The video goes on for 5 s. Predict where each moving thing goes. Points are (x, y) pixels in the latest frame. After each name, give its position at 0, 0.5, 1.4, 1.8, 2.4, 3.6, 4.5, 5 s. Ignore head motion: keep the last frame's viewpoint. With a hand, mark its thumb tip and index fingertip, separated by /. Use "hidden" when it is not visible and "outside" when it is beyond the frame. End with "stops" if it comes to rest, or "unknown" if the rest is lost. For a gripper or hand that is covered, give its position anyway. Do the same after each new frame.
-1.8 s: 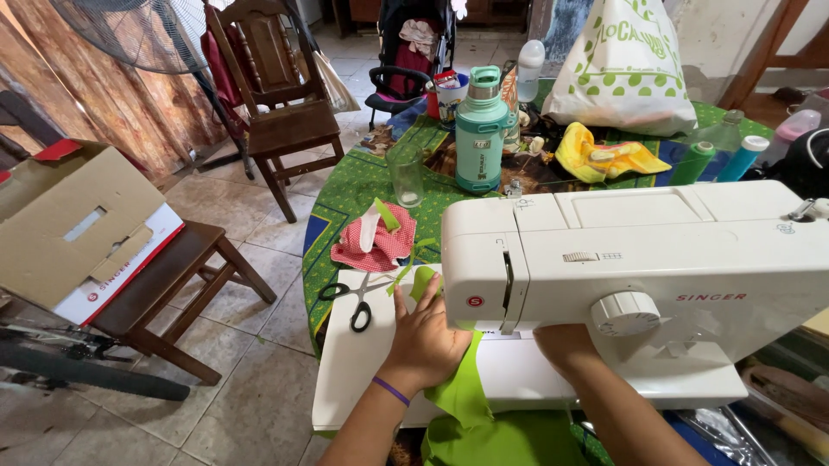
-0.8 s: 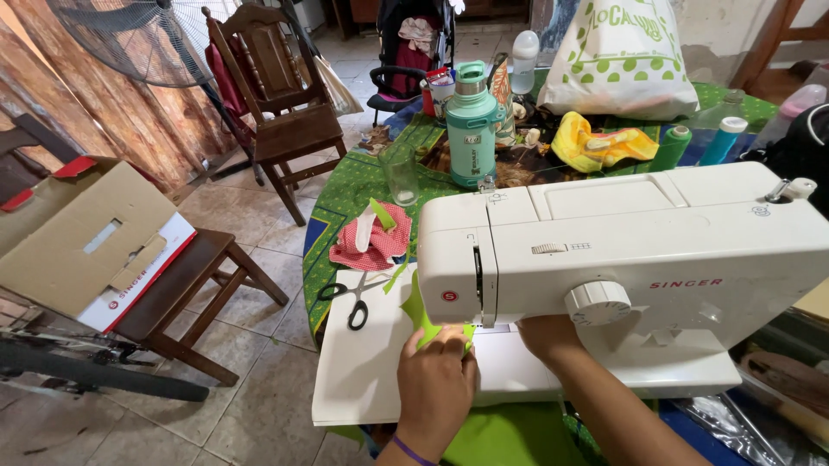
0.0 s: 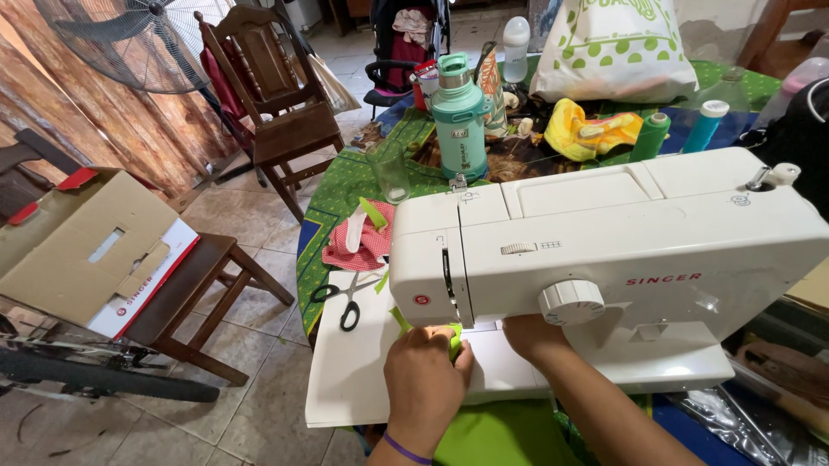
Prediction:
lime green fabric piece: (451, 339) (453, 339) (442, 343) (442, 342) (444, 340) (457, 357) (465, 353) (464, 353)
left hand: (460, 346)/(452, 339) (455, 343)/(449, 338) (448, 332)/(441, 361) (446, 339)/(437, 363) (452, 336)/(445, 358) (486, 377)/(463, 351) (464, 367)/(456, 339) (463, 365)/(456, 334)
right hand: (514, 320)/(508, 327) (519, 326)/(520, 325) (503, 318)/(494, 308) (501, 321)/(492, 316) (496, 305)/(492, 282) (508, 324)/(518, 339) (477, 360)/(489, 369) (476, 360)/(478, 352)

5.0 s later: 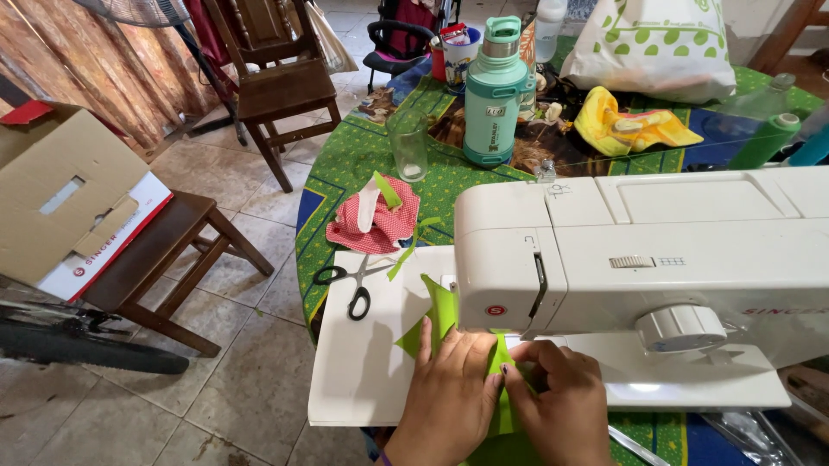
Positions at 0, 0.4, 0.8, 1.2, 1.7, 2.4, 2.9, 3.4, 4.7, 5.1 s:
lime green fabric piece: (500, 360) (496, 360) (493, 360) (492, 359) (490, 359) (488, 357) (486, 352) (485, 350) stops
left hand: (500, 374)/(493, 339) (497, 375)/(494, 341) (497, 375)/(495, 340) (497, 373)/(493, 342) (494, 374)/(490, 341) (494, 372)/(489, 341) (495, 366)/(478, 344) (493, 364)/(475, 348) (497, 358)/(480, 344) (498, 359)/(483, 330)
right hand: (512, 368)/(516, 360) (512, 365)/(502, 359) (513, 366)/(498, 350) (514, 366)/(498, 351) (513, 365)/(496, 349) (515, 366)/(493, 348) (512, 365)/(496, 348) (514, 366)/(495, 351) (514, 363)/(499, 355) (514, 363)/(504, 355)

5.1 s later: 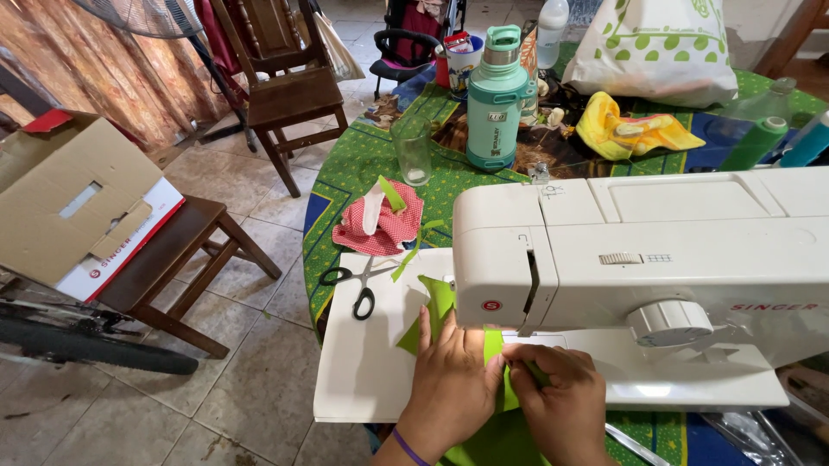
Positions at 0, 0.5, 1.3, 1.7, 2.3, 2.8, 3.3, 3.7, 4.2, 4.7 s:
left hand: (502, 359)/(487, 330) (501, 355)/(480, 344) (502, 357)/(485, 343) (501, 358)/(481, 348) (498, 359)/(469, 356) (492, 357)/(466, 347) (491, 354)/(471, 345) (490, 352)/(472, 342) (487, 348)/(467, 341) (496, 345)/(488, 356)

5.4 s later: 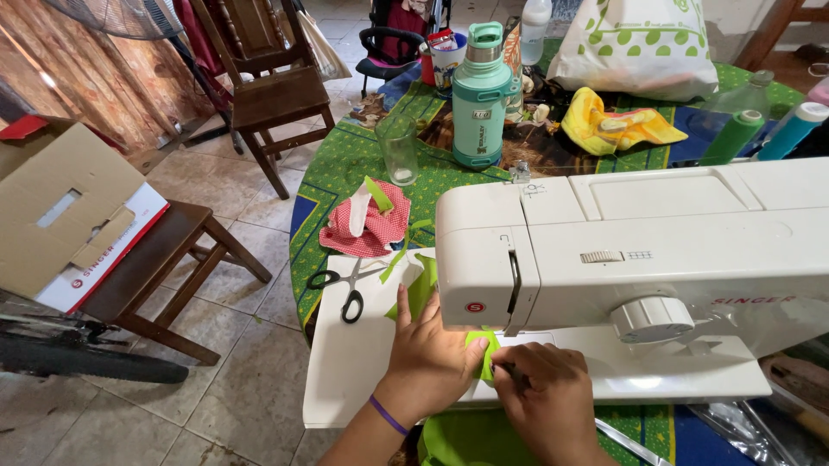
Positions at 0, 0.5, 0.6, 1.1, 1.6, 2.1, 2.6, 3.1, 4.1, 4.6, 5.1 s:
lime green fabric piece: (477, 337) (477, 337) (477, 336) (481, 339) (485, 347) (484, 348) (483, 350) (482, 348) (424, 284) stops
left hand: (484, 343)/(482, 336) (484, 342)/(470, 346) (484, 342)/(473, 342) (483, 339)/(480, 332) (482, 340)/(476, 336) (481, 342)/(449, 306) (478, 340)/(448, 296) (478, 339)/(455, 291) (476, 342)/(469, 358) (476, 344)/(484, 309) (473, 344)/(475, 288)

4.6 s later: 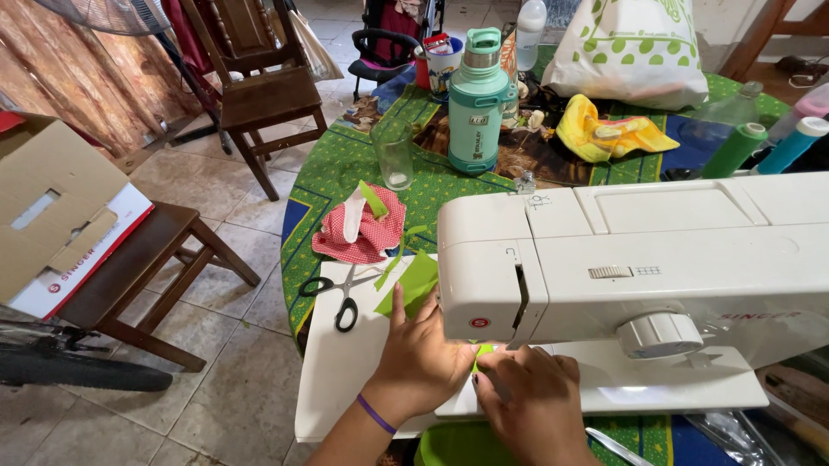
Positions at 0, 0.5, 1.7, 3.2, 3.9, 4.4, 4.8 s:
left hand: (470, 346)/(478, 312) (467, 347)/(469, 291) (482, 346)/(467, 292) (479, 344)/(487, 314) (496, 350)/(493, 318) (471, 344)/(473, 311) (491, 351)/(485, 305)

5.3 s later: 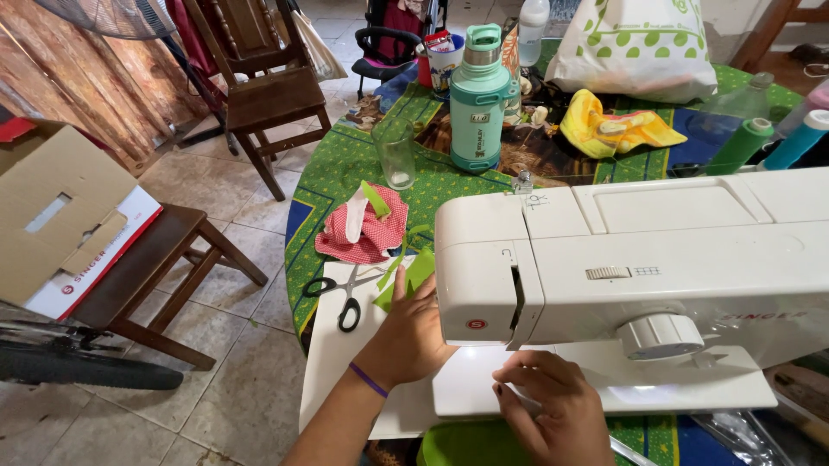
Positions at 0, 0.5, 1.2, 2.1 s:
left hand: (486, 346)/(474, 307) (481, 344)/(477, 300) (479, 336)/(475, 282) (467, 327)/(442, 281)
right hand: (504, 387)/(498, 381) (606, 409)/(608, 375) (675, 369)/(677, 357) (661, 371)/(682, 336)

